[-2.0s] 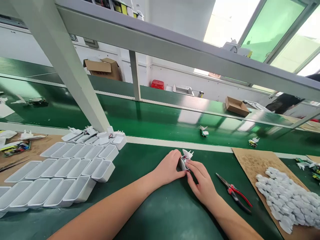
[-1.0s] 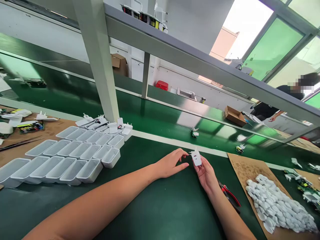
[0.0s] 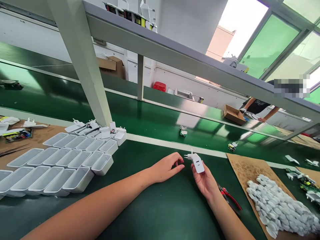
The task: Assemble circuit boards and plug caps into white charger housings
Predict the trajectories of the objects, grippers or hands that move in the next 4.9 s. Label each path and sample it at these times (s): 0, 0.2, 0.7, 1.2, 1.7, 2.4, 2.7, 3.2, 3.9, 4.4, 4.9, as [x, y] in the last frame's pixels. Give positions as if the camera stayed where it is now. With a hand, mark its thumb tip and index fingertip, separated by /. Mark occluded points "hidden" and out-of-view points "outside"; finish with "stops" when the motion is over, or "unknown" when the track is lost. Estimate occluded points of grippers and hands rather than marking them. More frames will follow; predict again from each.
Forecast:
white charger with board and plug cap: [198, 163] [195, 162] [183, 160] [186, 161] [183, 162] [185, 162] [193, 160] [182, 163] stops
left hand: [183, 167]/[183, 165] [183, 166]/[183, 165] [181, 158]/[180, 161] [180, 157]/[177, 159] [175, 151]/[173, 157] [177, 153]/[175, 158] [177, 154]/[175, 159] [180, 159]/[178, 161] [180, 161]/[179, 160] [180, 165]/[180, 163] [179, 167]/[179, 166]
right hand: [201, 162]/[196, 160] [201, 162]/[197, 160] [189, 171]/[184, 162] [193, 169]/[189, 164] [186, 171]/[182, 164] [189, 168]/[185, 161] [194, 168]/[191, 163] [187, 168]/[183, 167] [187, 170]/[184, 166] stops

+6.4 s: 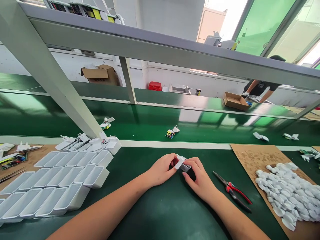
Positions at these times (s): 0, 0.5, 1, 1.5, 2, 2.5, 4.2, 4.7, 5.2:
white charger with board and plug cap: [182, 164] [182, 164] [182, 163] [180, 163] [177, 166] [179, 148] [136, 124] stops
white charger housing: [71, 198] [71, 198] [71, 198] [71, 198] [71, 198] [71, 198] [176, 165] [180, 170] [180, 169]
circuit board with white plug cap: [261, 137] [261, 137] [261, 137] [261, 137] [261, 137] [261, 137] [226, 130] [191, 184] [197, 170]
left hand: [177, 167]/[177, 166] [177, 169]/[177, 167] [177, 169]/[178, 167] [179, 171]/[177, 165] [177, 167]/[179, 163] [138, 178]/[138, 175] [179, 172]/[178, 161] [182, 181]/[182, 168] [182, 179]/[183, 168]
right hand: [186, 173]/[183, 165] [186, 174]/[183, 165] [188, 171]/[183, 166] [188, 170]/[183, 165] [189, 167]/[187, 164] [186, 145]/[185, 143] [218, 126]/[217, 126] [195, 155]/[191, 160] [197, 160]/[192, 158]

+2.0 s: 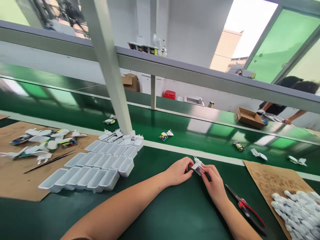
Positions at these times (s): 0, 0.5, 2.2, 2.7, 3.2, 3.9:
white charger with board and plug cap: [198, 167] [198, 153] [164, 127] stops
white charger housing: [110, 179] [110, 179] [190, 169] [194, 174] stops
circuit board with white plug cap: [258, 155] [258, 155] [235, 143] [209, 170] [211, 168] [213, 167]
left hand: [191, 172]/[193, 168] [162, 172]/[162, 170] [193, 176]/[193, 166] [195, 185]/[196, 173] stops
right hand: [203, 173]/[200, 171] [200, 153]/[199, 151] [231, 140]/[230, 139] [209, 163]/[205, 167] [211, 168]/[206, 165] [212, 168]/[208, 165]

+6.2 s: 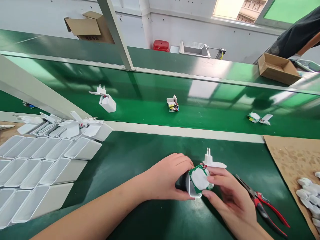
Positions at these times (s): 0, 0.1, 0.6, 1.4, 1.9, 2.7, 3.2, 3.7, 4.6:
white charger housing: [193, 185] [192, 186] [190, 184] [190, 184] [190, 184] [190, 184] [191, 185] [191, 185] [190, 176]
circuit board with white plug cap: [201, 177] [201, 178] [200, 183] [198, 183] [199, 182] [198, 183] [199, 184] [200, 182] [197, 169]
left hand: [196, 202]/[195, 177] [196, 202]/[196, 177] [193, 196]/[192, 176] [195, 198]/[193, 177] [196, 196]/[194, 175] [195, 192]/[193, 176] [190, 188]/[194, 176] [193, 189]/[193, 177] [193, 187]/[190, 171]
right hand: [208, 191]/[209, 181] [209, 193]/[207, 186] [222, 200]/[209, 187] [211, 198]/[203, 187] [211, 200]/[203, 189] [210, 199]/[201, 189] [212, 214]/[206, 196] [208, 204]/[199, 192] [202, 193]/[192, 186]

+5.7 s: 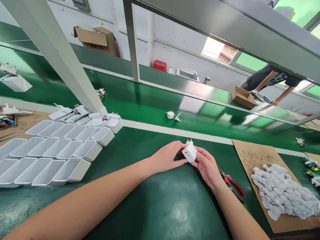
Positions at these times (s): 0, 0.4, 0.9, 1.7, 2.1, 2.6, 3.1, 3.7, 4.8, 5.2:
white charger housing: [190, 153] [194, 154] [203, 149] [203, 150] [209, 150] [227, 160] [230, 165] [192, 162] [191, 127] [197, 125]
circuit board with white plug cap: [190, 143] [191, 145] [201, 142] [202, 142] [219, 141] [254, 157] [268, 168] [200, 161] [196, 121] [201, 117]
white charger housing: [70, 171] [70, 171] [70, 171] [70, 171] [70, 171] [70, 171] [70, 171] [70, 171] [62, 180] [77, 176]
left hand: [187, 162]/[189, 151] [187, 161]/[188, 150] [185, 159]/[185, 156] [183, 160]/[184, 160] [201, 208]/[190, 206] unknown
right hand: [197, 153]/[193, 148] [197, 152]/[192, 148] [202, 149]/[198, 145] [202, 149]/[198, 145] [204, 149]/[200, 145] [203, 150]/[199, 145] [200, 156]/[198, 149] [193, 157]/[190, 150] [188, 126]/[187, 116] [177, 143]/[176, 136]

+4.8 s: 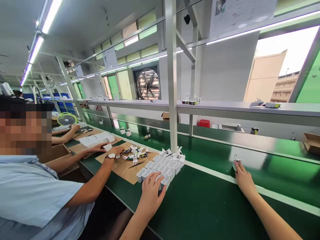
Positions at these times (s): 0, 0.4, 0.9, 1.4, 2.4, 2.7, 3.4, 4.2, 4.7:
white charger housing: [163, 183] [167, 184] [214, 183] [226, 180] [232, 186] [231, 184] stops
left hand: [162, 184]/[165, 178] [171, 187]/[170, 189] [219, 193]/[217, 191] [231, 187]/[231, 184] [235, 193]/[233, 186] [234, 190]/[233, 185] [231, 189]/[231, 185] stops
right hand: [238, 171]/[234, 160] [228, 187]/[227, 179] [231, 179]/[232, 179] [233, 179]/[231, 179] [234, 182]/[233, 183] [234, 181]/[232, 182] [233, 184]/[232, 185] stops

